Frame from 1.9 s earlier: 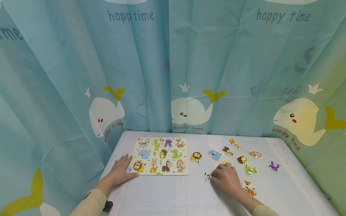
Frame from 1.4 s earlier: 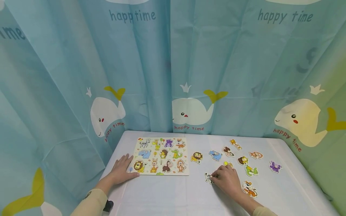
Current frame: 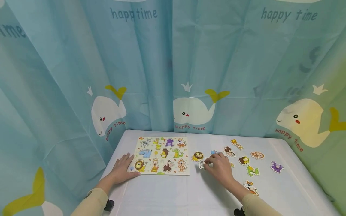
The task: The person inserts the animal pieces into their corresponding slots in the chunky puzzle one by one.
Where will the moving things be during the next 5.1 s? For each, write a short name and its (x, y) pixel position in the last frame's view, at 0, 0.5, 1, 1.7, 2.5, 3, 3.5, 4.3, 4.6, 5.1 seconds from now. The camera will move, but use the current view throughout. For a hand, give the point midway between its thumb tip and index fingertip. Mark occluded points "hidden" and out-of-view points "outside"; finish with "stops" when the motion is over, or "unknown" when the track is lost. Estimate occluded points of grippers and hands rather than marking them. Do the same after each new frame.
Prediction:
zebra puzzle piece: (202, 164) (178, 153) (165, 151) (154, 147) (146, 145) stops
right hand: (205, 165) (181, 154) (169, 149) (158, 145) (148, 144) (146, 144) stops

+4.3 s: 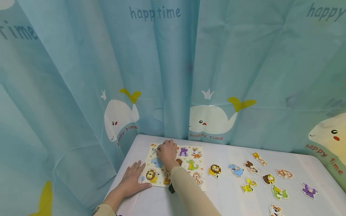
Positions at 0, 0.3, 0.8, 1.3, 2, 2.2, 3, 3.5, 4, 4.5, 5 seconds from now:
right hand: (157, 150) (157, 150) (159, 149) (166, 145) (184, 145) (190, 147) (210, 175) (220, 187) (240, 184) (253, 186) (252, 187)

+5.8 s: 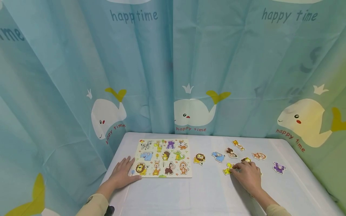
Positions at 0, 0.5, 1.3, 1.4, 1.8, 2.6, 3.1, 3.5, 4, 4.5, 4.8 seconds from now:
yellow giraffe puzzle piece: (228, 169) (228, 169) (228, 169) (228, 169) (228, 169) (228, 169) (228, 169) (225, 164) (213, 157) (198, 152) (189, 151)
right hand: (233, 171) (233, 172) (233, 172) (233, 171) (233, 170) (232, 171) (232, 170) (229, 164) (217, 157) (201, 152) (192, 151)

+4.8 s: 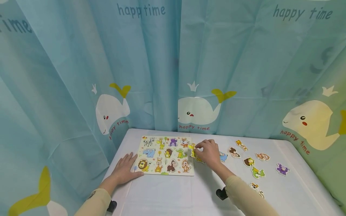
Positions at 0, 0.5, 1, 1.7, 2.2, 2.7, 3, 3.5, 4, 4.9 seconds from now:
yellow giraffe puzzle piece: (193, 150) (181, 148) (174, 145) (165, 146) (162, 145) stops
right hand: (195, 150) (183, 147) (175, 144) (167, 144) (164, 144) (162, 143) (162, 143) (163, 142) (163, 143) (167, 137)

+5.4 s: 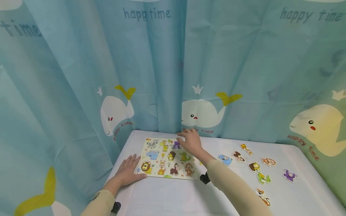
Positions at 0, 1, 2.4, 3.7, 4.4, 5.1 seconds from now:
right hand: (177, 137) (218, 149) (271, 165) (295, 178) stops

